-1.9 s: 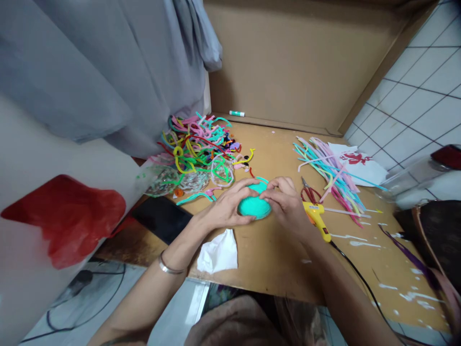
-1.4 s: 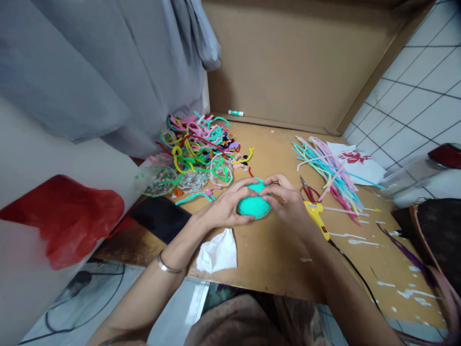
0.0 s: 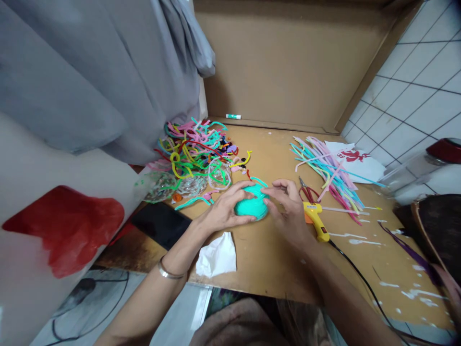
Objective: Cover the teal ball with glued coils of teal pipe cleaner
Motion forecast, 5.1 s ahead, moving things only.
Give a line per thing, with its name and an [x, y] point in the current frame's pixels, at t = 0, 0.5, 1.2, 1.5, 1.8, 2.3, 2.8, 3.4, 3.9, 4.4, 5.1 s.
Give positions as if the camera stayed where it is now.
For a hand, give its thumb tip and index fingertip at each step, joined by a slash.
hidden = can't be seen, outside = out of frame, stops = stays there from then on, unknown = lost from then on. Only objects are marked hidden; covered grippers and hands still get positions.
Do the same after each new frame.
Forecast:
left hand: [256, 222]/[255, 200] [256, 221]/[256, 201] [256, 221]/[256, 201] [255, 222]/[256, 201] [256, 222]/[256, 202] [257, 220]/[257, 201] [257, 221]/[256, 199] [258, 221]/[255, 198] [257, 221]/[254, 199] [258, 221]/[252, 197] [253, 215]/[256, 190]
right hand: [269, 200]/[261, 194] [268, 205]/[252, 206] [272, 208]/[254, 204] [273, 199]/[268, 189] [267, 204]/[262, 193] [262, 206]/[254, 196] [261, 205]/[255, 198] [261, 205]/[257, 195] [262, 206]/[255, 199] [259, 202]/[253, 198] [270, 197]/[261, 185]

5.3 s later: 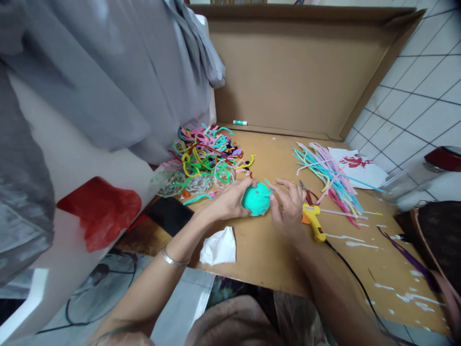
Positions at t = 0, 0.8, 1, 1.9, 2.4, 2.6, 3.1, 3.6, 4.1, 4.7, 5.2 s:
white tissue: [219, 247] [219, 247] [216, 250] [226, 248] [226, 248] [225, 248] [212, 241] stops
right hand: [274, 196]/[267, 185] [239, 230]/[234, 228] [225, 242]/[221, 234] [270, 199]/[266, 194] [251, 230]/[247, 237] [252, 242]/[247, 250] [240, 246]/[236, 250] [244, 243]/[243, 247] [269, 202]/[267, 196] [269, 201]/[261, 200] [267, 199]/[260, 200]

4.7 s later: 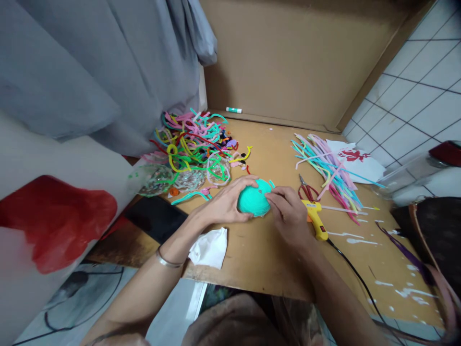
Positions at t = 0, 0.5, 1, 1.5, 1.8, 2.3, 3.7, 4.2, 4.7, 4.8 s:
teal pipe cleaner ball: [254, 199] [254, 200] [254, 199] [254, 199] [254, 201] [261, 202] [262, 199] stops
white tissue: [210, 248] [210, 248] [210, 248] [210, 248] [210, 248] [210, 248] [210, 248] [196, 254] [278, 229] [330, 234]
left hand: [252, 216]/[259, 188] [252, 217]/[259, 193] [255, 217]/[260, 189] [253, 216]/[260, 189] [258, 216]/[261, 191] [253, 209]/[263, 193] [268, 205]/[265, 189] [269, 206]/[269, 189] unknown
right hand: [271, 200]/[261, 199] [269, 198]/[261, 199] [270, 198]/[260, 196] [271, 198]/[260, 195] [272, 198]/[260, 194] [274, 198]/[263, 194] [274, 197]/[265, 192] [211, 240]/[207, 245] [290, 238]/[283, 236] [342, 241]/[334, 240]

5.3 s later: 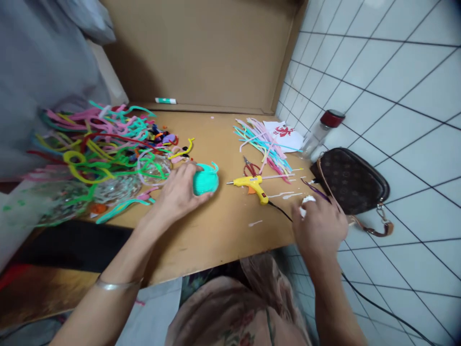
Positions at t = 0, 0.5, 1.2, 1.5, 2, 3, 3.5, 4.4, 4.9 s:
teal pipe cleaner ball: [205, 181] [200, 181] [199, 180] [197, 181] [201, 186] stops
white tissue: [307, 204] [308, 198] [324, 218] stops
left hand: [208, 192]/[201, 172] [201, 194]/[197, 167] [202, 193]/[195, 167] [201, 199]/[198, 169] [200, 204]/[207, 176] [201, 207]/[202, 174] [194, 203]/[202, 178] [199, 204]/[200, 178] [200, 204]/[204, 174]
right hand: [293, 204]/[300, 206] [299, 205]/[294, 201] [242, 185]/[237, 171] [198, 171]/[197, 166] [207, 175]/[208, 180] [205, 177]/[206, 183] stops

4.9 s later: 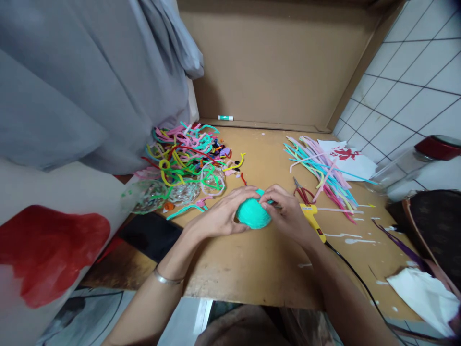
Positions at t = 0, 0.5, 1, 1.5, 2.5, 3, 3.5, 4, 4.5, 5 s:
teal pipe cleaner ball: [254, 210] [253, 209] [255, 209] [254, 209] [257, 207] [250, 200] [251, 200] [250, 201] [251, 204] [251, 205]
yellow hot glue gun: [310, 213] [310, 213] [310, 213] [310, 213] [304, 211] [302, 210] [305, 211] [281, 178] stops
left hand: [251, 228]/[260, 198] [252, 226]/[259, 197] [260, 222]/[260, 201] [261, 216]/[260, 199] [259, 224]/[258, 195] [256, 214]/[248, 186] [254, 217]/[248, 187] [252, 219]/[249, 187] stops
right hand: [262, 203]/[261, 208] [261, 204]/[260, 201] [268, 202]/[262, 197] [266, 204]/[261, 206] [267, 190]/[260, 184] [306, 206]/[317, 211] [305, 219]/[313, 215] [284, 190]/[291, 181] [283, 190]/[289, 184] [285, 191]/[289, 185]

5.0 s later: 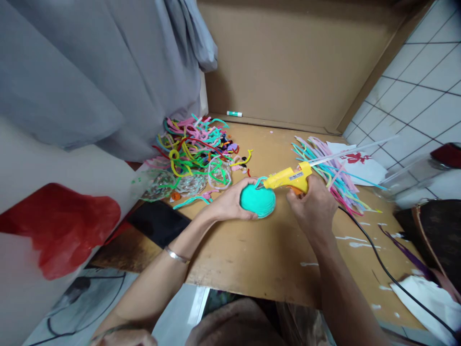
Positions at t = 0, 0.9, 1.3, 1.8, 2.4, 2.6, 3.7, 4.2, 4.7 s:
yellow hot glue gun: [292, 178] [293, 177] [293, 178] [294, 178] [296, 177] [296, 177] [292, 179] [296, 182] [322, 202]
right hand: [293, 189]/[298, 184] [296, 190]/[299, 186] [296, 191]/[298, 188] [297, 191]/[300, 189] [297, 189]/[301, 188] [297, 190]/[302, 189] [293, 191]/[298, 189] [291, 193]/[303, 196] [317, 213]/[325, 219]

